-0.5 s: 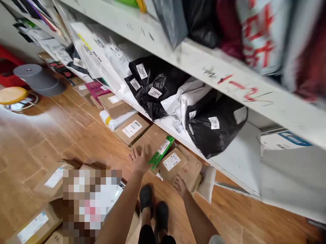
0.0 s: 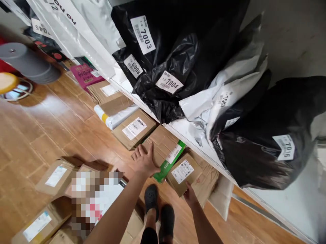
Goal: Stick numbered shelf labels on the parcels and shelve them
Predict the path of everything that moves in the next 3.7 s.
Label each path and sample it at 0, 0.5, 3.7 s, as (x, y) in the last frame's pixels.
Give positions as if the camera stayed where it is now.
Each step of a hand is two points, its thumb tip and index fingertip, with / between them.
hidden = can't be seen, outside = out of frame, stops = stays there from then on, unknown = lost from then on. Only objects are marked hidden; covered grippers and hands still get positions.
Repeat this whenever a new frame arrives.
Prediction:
plain brown cardboard box (7014): (160, 144) (138, 125) (103, 182)
flat brown box with white label: (183, 174) (191, 187) (169, 224)
brown cardboard parcel (7017): (132, 227) (132, 227) (126, 220)
left hand: (158, 170)/(151, 143) (130, 145)/(127, 121) unknown
right hand: (186, 182)/(185, 181) (183, 180)/(182, 178) (138, 239)/(142, 219)

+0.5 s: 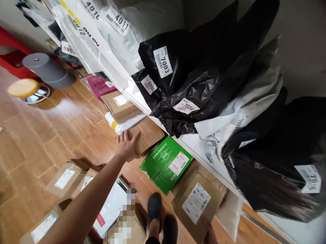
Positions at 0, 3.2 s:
plain brown cardboard box (7014): (147, 134) (113, 194)
flat brown box with white label: (198, 202) (175, 241)
right hand: (190, 195)/(188, 192) outside/(146, 231)

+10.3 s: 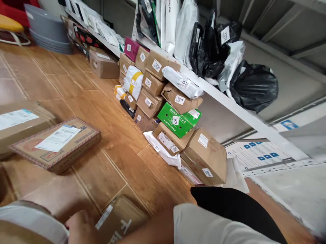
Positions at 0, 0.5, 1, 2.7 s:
cardboard box with orange tape: hidden (259, 164) (282, 137) (224, 140)
brown box with white characters: (120, 220) hidden hidden (158, 170)

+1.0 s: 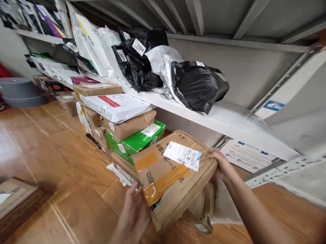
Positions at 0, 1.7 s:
cardboard box with orange tape: (173, 173) (129, 182)
left hand: (136, 181)/(156, 174) outside
right hand: (207, 154)/(209, 154) outside/(107, 204)

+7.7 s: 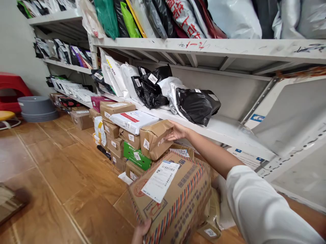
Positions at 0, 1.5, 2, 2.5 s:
brown box with white characters: (157, 138) (165, 139) (165, 139) hidden
flat box with striped airmail border: (171, 195) (178, 155) hidden hidden
left hand: (142, 199)/(152, 193) (118, 213)/(120, 200) unknown

